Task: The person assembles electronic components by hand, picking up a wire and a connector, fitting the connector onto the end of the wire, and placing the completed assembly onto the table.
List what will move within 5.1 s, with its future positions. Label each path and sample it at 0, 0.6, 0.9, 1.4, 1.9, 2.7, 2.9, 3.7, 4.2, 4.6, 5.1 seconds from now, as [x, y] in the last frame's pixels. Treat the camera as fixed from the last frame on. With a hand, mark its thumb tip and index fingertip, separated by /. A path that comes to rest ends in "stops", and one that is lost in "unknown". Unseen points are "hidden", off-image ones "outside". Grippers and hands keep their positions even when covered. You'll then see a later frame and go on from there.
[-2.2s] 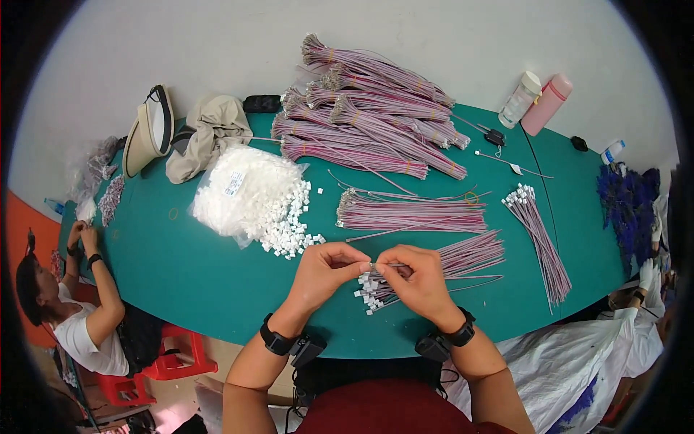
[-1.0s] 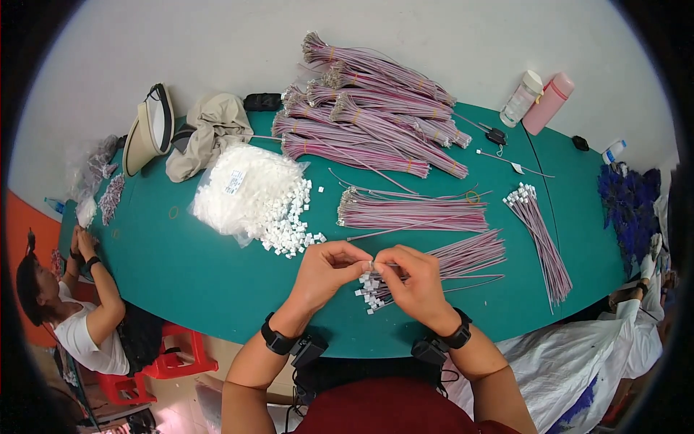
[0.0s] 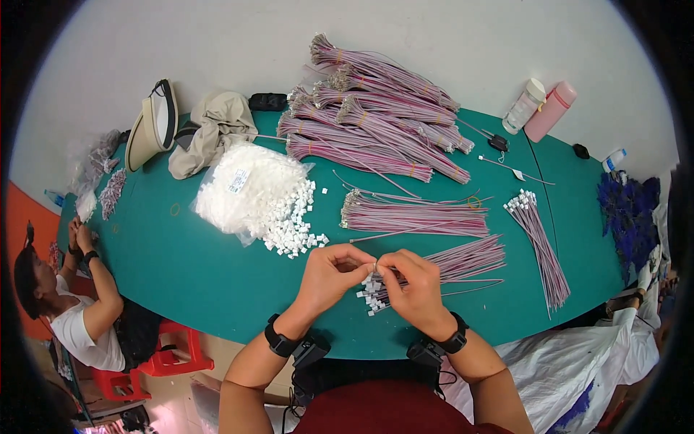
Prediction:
pink and grey wire: [412, 231] [412, 231] [412, 231] [412, 231] [412, 231] [412, 238] [423, 247] [434, 265] stops
small white connector: hidden hidden hidden hidden hidden hidden hidden hidden hidden [321, 243] [365, 257]
right hand: [382, 267]/[384, 265] [383, 263]/[384, 260] [381, 268]/[384, 263] [382, 265]/[383, 260] [384, 263]/[384, 259] [386, 248]/[385, 236] [383, 250]/[384, 242] [384, 261]/[383, 256] [380, 264]/[381, 258] [379, 264]/[382, 260] [387, 265]/[387, 261]

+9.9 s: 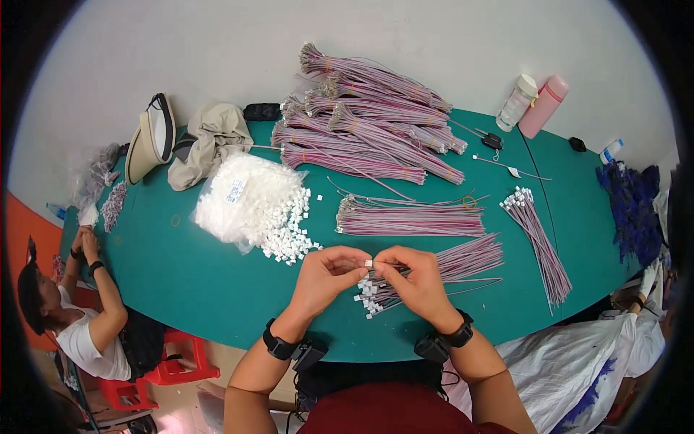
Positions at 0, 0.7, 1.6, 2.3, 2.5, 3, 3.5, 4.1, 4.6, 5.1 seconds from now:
pink and grey wire: hidden hidden hidden [408, 246] [408, 244] [428, 262] [430, 267] stops
left hand: [364, 271]/[366, 257] [368, 274]/[369, 262] [328, 231]/[325, 200] [323, 238]/[327, 233] [329, 252]/[331, 245] [362, 258]/[362, 252] [364, 265]/[364, 259] [365, 265]/[367, 261] stops
right hand: [379, 266]/[377, 263] [378, 272]/[377, 270] [399, 250]/[394, 226] [400, 247]/[401, 245] [398, 247]/[400, 243] [380, 266]/[379, 257] [378, 267]/[378, 261] [380, 266]/[377, 262] stops

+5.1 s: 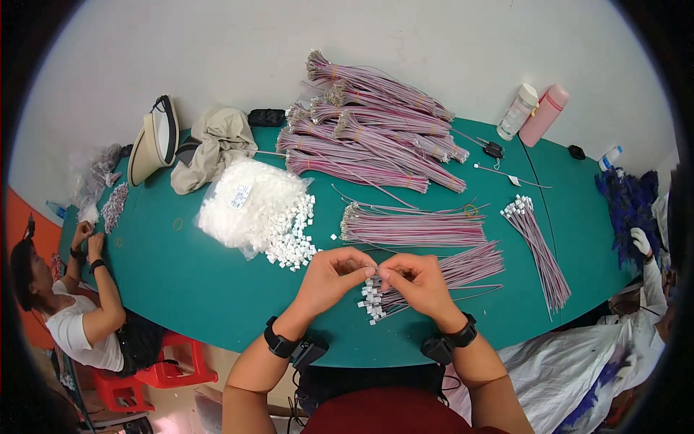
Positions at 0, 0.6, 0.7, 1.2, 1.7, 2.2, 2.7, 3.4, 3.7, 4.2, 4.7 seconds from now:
small white connector: hidden hidden hidden [362, 258] [369, 265] [371, 268] [371, 269] stops
left hand: [372, 272]/[375, 266] [326, 245]/[324, 234] [328, 243]/[328, 232] [354, 256]/[362, 252] [364, 263]/[372, 258] [366, 268]/[371, 260] [366, 270]/[370, 263] stops
right hand: [383, 273]/[379, 273] [390, 265]/[389, 261] [388, 266]/[386, 260] [388, 268]/[387, 265] [387, 271]/[387, 267] [386, 273]/[387, 269] [386, 275]/[386, 271] stops

